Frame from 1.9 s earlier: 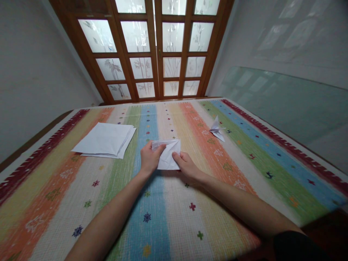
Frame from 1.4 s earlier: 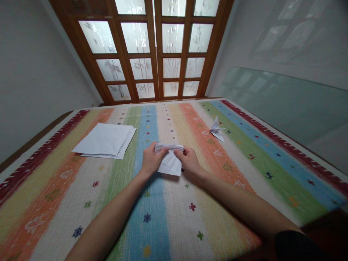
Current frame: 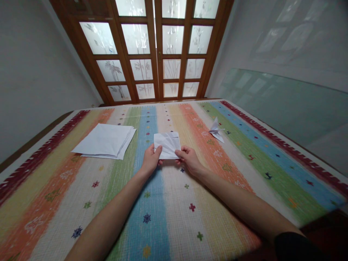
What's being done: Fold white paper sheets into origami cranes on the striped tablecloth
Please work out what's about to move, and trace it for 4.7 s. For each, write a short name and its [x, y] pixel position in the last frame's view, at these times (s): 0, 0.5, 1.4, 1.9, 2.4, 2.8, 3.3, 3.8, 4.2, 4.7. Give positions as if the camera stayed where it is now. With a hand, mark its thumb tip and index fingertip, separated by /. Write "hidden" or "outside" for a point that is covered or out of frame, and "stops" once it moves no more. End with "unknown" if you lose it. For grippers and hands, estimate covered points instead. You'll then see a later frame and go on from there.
partly folded white origami paper: [167, 145] [172, 154] [171, 158] [166, 155] [163, 155] [163, 153] [174, 144] [173, 145] [173, 146] [172, 149]
left hand: [165, 145]/[163, 148] [171, 154]/[167, 154] [172, 156]/[170, 153] [166, 149]/[163, 149] [156, 143]/[156, 149] [154, 142]/[154, 149] [166, 150]/[163, 156] [166, 150]/[165, 149] [165, 149]/[165, 152] [173, 154]/[168, 154]
right hand: [175, 151]/[180, 154] [180, 145]/[181, 148] [176, 148]/[178, 151] [170, 162]/[170, 155] [169, 163]/[169, 159] [169, 161]/[171, 159] [179, 147]/[185, 133] [185, 144]/[181, 147] [182, 147]/[179, 148] [181, 151]/[177, 153]

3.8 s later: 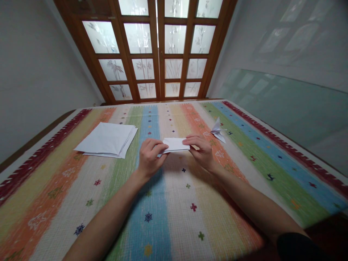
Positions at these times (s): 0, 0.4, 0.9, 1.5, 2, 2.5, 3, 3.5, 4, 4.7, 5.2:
partly folded white origami paper: [175, 145] [175, 145] [174, 148] [174, 161] [174, 157] [178, 152] [183, 147] [184, 144] [178, 150] [174, 151] [175, 150]
left hand: [168, 149]/[167, 148] [167, 148]/[167, 151] [175, 153]/[170, 153] [171, 147]/[170, 148] [163, 143]/[167, 144] [172, 150]/[162, 141] [175, 151]/[171, 158] [174, 151]/[167, 149] [173, 149]/[170, 151] [166, 145]/[167, 148] [168, 150]/[166, 150]
right hand: [187, 144]/[183, 146] [184, 147]/[181, 148] [183, 151]/[179, 153] [178, 150]/[179, 153] [179, 149]/[178, 149] [184, 146]/[182, 147] [192, 142]/[191, 143] [192, 140]/[191, 141] [186, 143]/[185, 145] [177, 152]/[177, 150] [181, 146]/[183, 148]

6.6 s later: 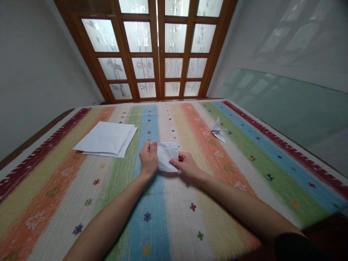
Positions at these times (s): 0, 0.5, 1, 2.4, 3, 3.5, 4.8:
partly folded white origami paper: [167, 156] [165, 156] [169, 159] [167, 150] [174, 158] [177, 156] [178, 156]
left hand: [155, 142]/[154, 152] [155, 140]/[154, 150] [161, 143]/[158, 152] [167, 148]/[165, 153] [170, 153]/[167, 159] [171, 153]/[168, 157] [170, 150]/[170, 153]
right hand: [168, 162]/[168, 161] [167, 165]/[170, 166] [168, 164]/[169, 162] [170, 157]/[173, 160] [179, 149]/[181, 149] [178, 148]/[178, 141] [181, 145]/[181, 145]

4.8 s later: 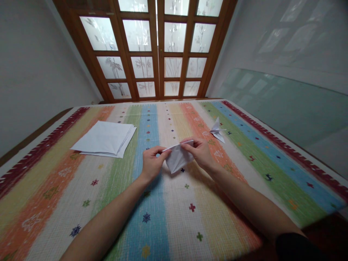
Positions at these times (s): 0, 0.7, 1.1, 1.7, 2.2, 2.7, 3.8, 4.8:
partly folded white origami paper: [177, 157] [175, 159] [176, 162] [175, 165] [174, 160] [174, 167] [173, 143] [174, 157]
left hand: [169, 150]/[170, 154] [169, 150]/[173, 150] [173, 151]/[175, 151] [167, 152]/[169, 153] [161, 152]/[162, 154] [169, 149]/[168, 152] [160, 144]/[159, 155] [174, 176]/[171, 147]
right hand: [181, 145]/[181, 145] [178, 149]/[178, 150] [177, 151]/[177, 154] [178, 150]/[179, 153] [187, 147]/[185, 157] [179, 149]/[179, 156] [179, 145]/[178, 144] [181, 154]/[178, 151]

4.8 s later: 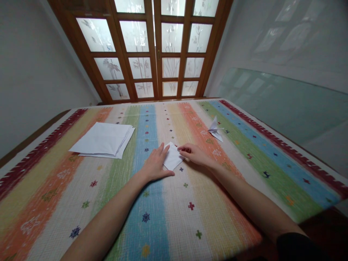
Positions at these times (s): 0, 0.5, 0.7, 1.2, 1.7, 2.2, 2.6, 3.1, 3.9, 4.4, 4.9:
left hand: [173, 175]/[170, 146] [173, 175]/[170, 147] [173, 176]/[171, 147] [172, 177]/[171, 148] [173, 177]/[172, 148] [173, 177]/[172, 148] [173, 177]/[172, 148] [174, 178]/[171, 147] [169, 163]/[168, 144] [170, 165]/[166, 142] [177, 171]/[179, 158]
right hand: [180, 153]/[177, 151] [178, 155]/[174, 152] [178, 155]/[174, 148] [177, 155]/[174, 147] [178, 155]/[174, 148] [178, 155]/[178, 155] [179, 152]/[183, 154] [172, 176]/[167, 164] [170, 176]/[166, 163] [171, 164]/[171, 169] [170, 169]/[170, 170]

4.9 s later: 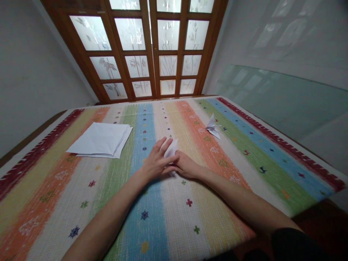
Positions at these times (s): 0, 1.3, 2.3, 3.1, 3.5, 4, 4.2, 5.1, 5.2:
partly folded white origami paper: [171, 152] [172, 157] [171, 155] [169, 161] [172, 172] [170, 171] stops
left hand: [175, 169]/[177, 157] [170, 158]/[173, 146] [163, 148]/[163, 144] [167, 139]/[168, 138] [175, 145]/[174, 143] [172, 142]/[172, 143] [172, 143]/[172, 140] [172, 143]/[168, 142] [172, 143]/[168, 143]
right hand: [168, 167]/[168, 168] [176, 160]/[180, 163] [177, 160]/[177, 161] [181, 152]/[182, 152] [172, 138]/[172, 141] stops

